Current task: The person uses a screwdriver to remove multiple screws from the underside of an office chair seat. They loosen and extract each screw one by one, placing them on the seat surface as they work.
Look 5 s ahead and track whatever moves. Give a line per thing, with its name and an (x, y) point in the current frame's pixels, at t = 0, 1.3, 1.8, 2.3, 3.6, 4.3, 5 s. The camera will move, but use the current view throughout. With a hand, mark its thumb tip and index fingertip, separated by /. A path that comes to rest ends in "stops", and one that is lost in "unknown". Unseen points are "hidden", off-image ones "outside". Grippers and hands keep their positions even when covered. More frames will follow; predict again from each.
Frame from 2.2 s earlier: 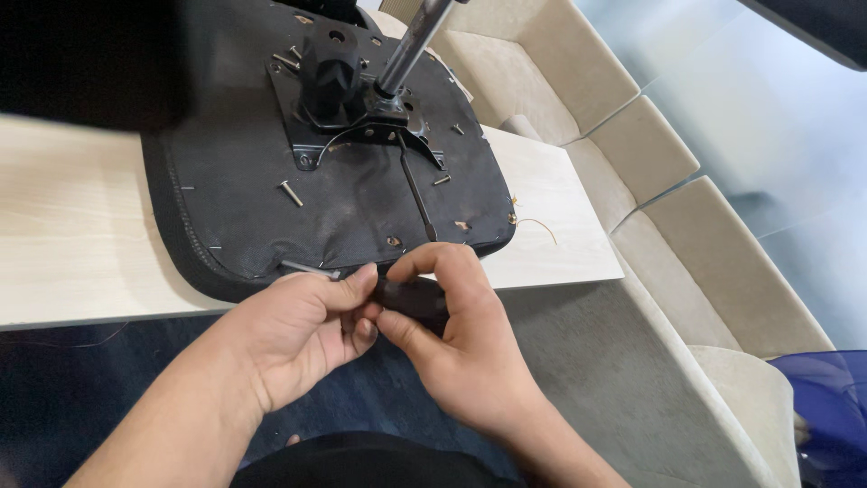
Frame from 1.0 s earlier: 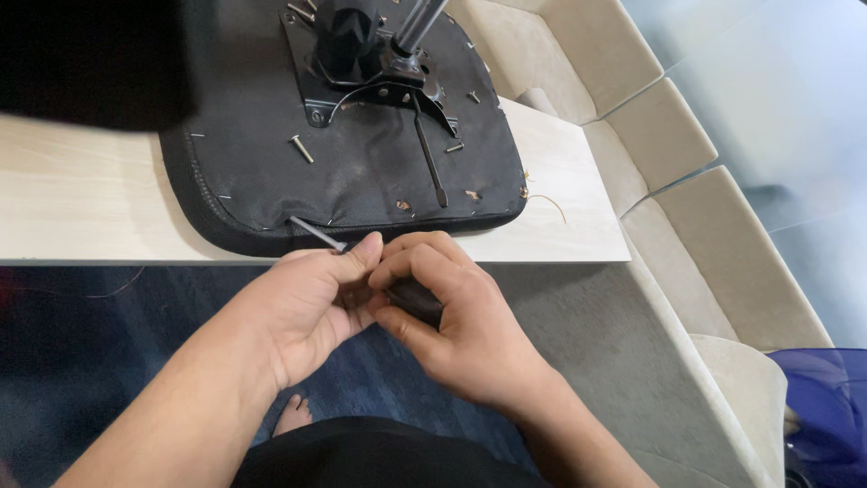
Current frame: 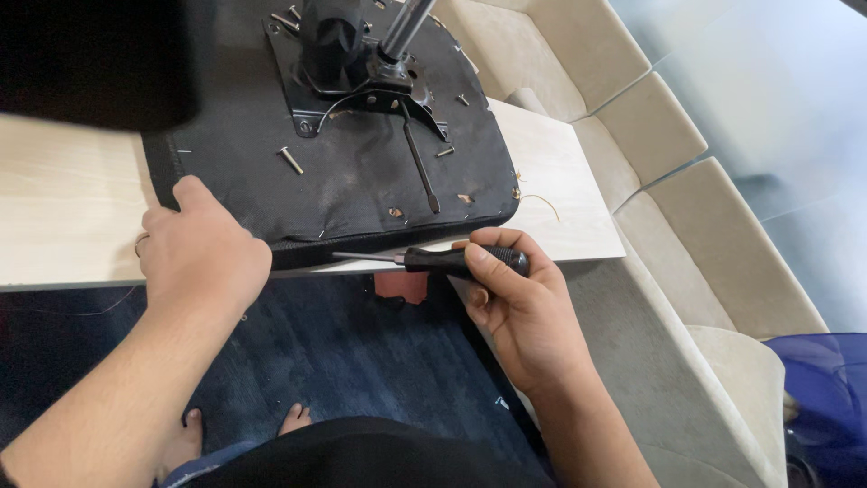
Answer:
black-handled screwdriver: (431, 260) (482, 295) (473, 303) (454, 324) (460, 299) (457, 252) (457, 268)
black office chair seat: (336, 115) (379, 126) (380, 130) (381, 127) (393, 135) stops
left hand: (245, 239)/(187, 203) (365, 254)/(360, 247) (364, 249)/(357, 248) (369, 245)/(359, 244) (437, 298)/(443, 281) (436, 273)/(439, 260) (421, 276)/(425, 267)
right hand: (481, 250)/(479, 237) (519, 304)/(524, 289) (501, 326)/(510, 306) (469, 362)/(482, 339) (459, 329)/(475, 287) (471, 257)/(476, 249) (444, 295)/(450, 271)

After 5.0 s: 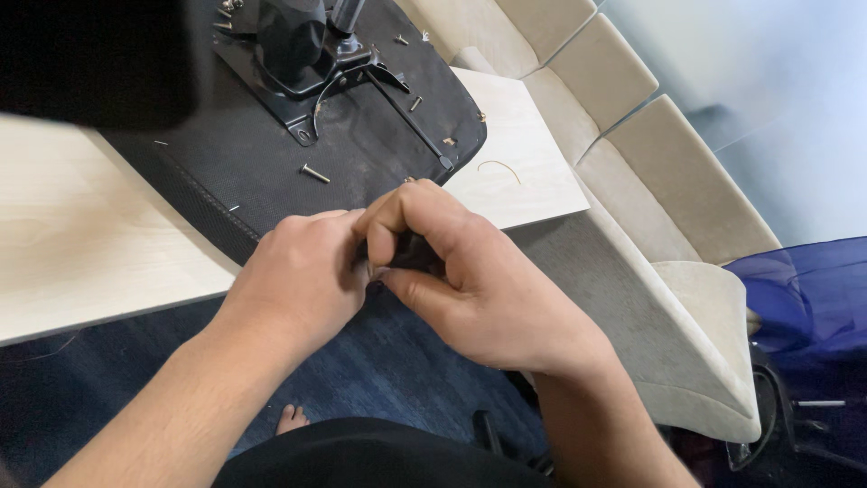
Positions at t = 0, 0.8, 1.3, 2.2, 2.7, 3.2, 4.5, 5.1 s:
black-handled screwdriver: (397, 249) (387, 216) (381, 208) (389, 216) (399, 217) (401, 206) (411, 200) (407, 198)
left hand: (364, 262)/(367, 252) (391, 236)/(380, 223) (385, 228)/(375, 225) (386, 221)/(373, 222) (387, 232)/(381, 218) (398, 223)/(377, 213) (403, 217)/(390, 197) (392, 214)/(377, 186)
right hand: (378, 284)/(379, 257) (418, 218)/(427, 169) (422, 212)/(422, 165) (413, 232)/(410, 182) (421, 235)/(426, 189) (423, 219)/(435, 178) (457, 185)/(450, 151) (468, 182)/(453, 155)

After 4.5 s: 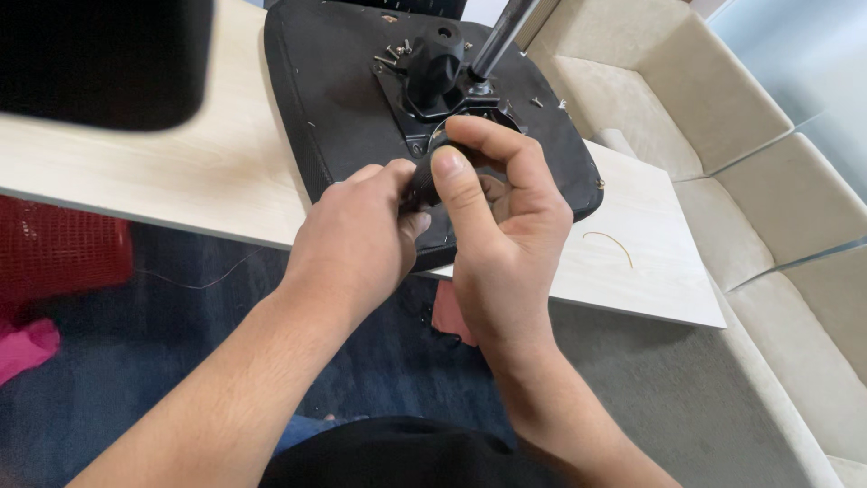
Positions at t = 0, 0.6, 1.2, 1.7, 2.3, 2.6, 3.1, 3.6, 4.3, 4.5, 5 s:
left hand: (420, 213)/(415, 193) (413, 210)/(410, 183) (423, 207)/(419, 185) (432, 212)/(421, 186) (445, 220)/(414, 192) (440, 221)/(420, 190) (427, 223)/(407, 195) (435, 220)/(405, 192) (424, 213)/(409, 186) (431, 218)/(408, 185) (430, 208)/(418, 169)
right hand: (448, 165)/(453, 133) (463, 165)/(456, 138) (462, 157)/(462, 129) (452, 158)/(453, 122) (461, 155)/(454, 135) (460, 151)/(457, 123) (453, 158)/(454, 135) (431, 169)/(436, 138) (447, 169)/(440, 130) (441, 171)/(437, 144) (461, 168)/(462, 128)

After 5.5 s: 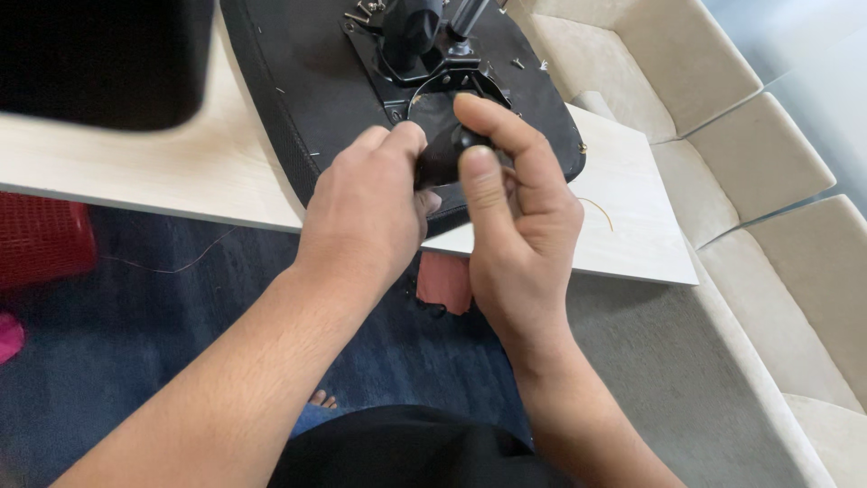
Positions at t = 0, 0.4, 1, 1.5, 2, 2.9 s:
black-handled screwdriver: (431, 165) (432, 163) (426, 165) (420, 166) (437, 171) (457, 185)
left hand: (433, 201)/(413, 168) (435, 201)/(413, 170) (439, 200)/(403, 166) (442, 199)/(415, 167) (440, 207)/(427, 165) (351, 227)/(363, 147)
right hand: (471, 162)/(466, 117) (465, 152)/(472, 104) (452, 145)/(458, 99) (449, 153)/(457, 106) (499, 151)/(481, 121) (494, 161)/(517, 108)

